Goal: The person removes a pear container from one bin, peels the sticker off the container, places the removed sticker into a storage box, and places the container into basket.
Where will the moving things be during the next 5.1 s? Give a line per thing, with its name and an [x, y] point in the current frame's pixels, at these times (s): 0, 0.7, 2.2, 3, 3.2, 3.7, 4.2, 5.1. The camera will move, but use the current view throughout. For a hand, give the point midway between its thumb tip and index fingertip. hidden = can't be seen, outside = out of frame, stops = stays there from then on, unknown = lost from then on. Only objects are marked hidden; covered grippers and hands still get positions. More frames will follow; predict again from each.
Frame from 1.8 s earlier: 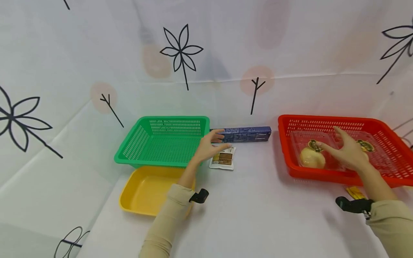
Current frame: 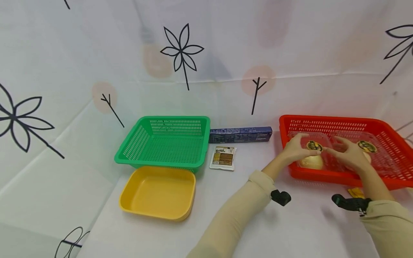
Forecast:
clear plastic container with pear: [314, 151] [313, 151] [326, 144] [315, 146] [310, 150] [297, 157] [286, 162] [261, 178]
round black and yellow sticker: [314, 146] [315, 146] [327, 135] [315, 137] [311, 140] [296, 148] [286, 154] [259, 169]
left hand: [321, 143] [324, 147] [318, 144] [300, 147] [294, 151] [279, 161] [269, 168] [244, 183]
right hand: [338, 143] [338, 142] [355, 138] [345, 144] [342, 147] [328, 154] [316, 161] [286, 178]

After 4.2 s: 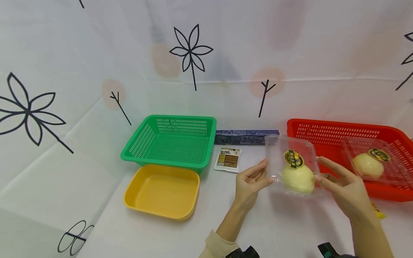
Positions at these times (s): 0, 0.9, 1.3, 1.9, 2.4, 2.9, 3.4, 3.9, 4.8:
clear plastic container with pear: [294, 167] [267, 182] [254, 186] [247, 191] stops
round black and yellow sticker: [294, 159] [265, 173] [253, 179] [247, 184] [247, 186] stops
left hand: [275, 173] [249, 186] [240, 193] [234, 198] [237, 197] [247, 181] [251, 180] stops
right hand: [325, 167] [293, 183] [281, 189] [273, 195] stops

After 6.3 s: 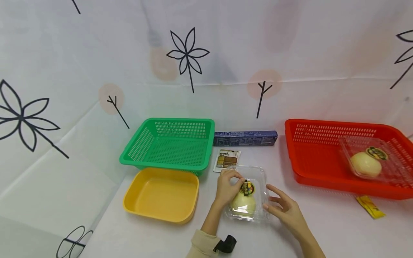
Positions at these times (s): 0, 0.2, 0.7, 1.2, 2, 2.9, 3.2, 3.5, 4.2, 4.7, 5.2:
right hand: [272, 196] [271, 190] [267, 183] stops

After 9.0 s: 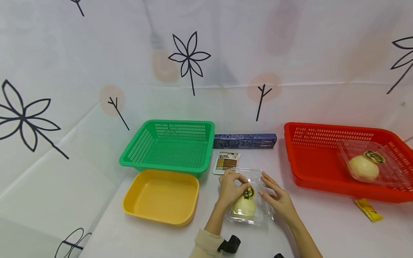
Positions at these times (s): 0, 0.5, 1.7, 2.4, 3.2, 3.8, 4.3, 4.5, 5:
left hand: [255, 184] [254, 185] [251, 185] [248, 185] [247, 184] [245, 184] stops

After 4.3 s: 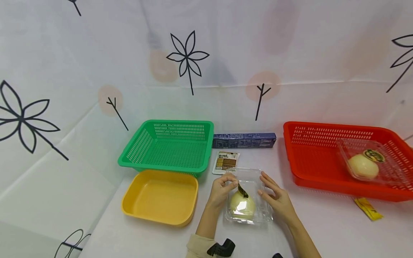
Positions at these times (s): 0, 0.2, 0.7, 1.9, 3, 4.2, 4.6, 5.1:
round black and yellow sticker: [243, 191] [243, 191] [244, 190] [243, 190] [241, 190] [222, 180] [232, 179] [223, 177]
left hand: [244, 183] [244, 184] [244, 181] [245, 183] [244, 183] [226, 175] [233, 176] [222, 179]

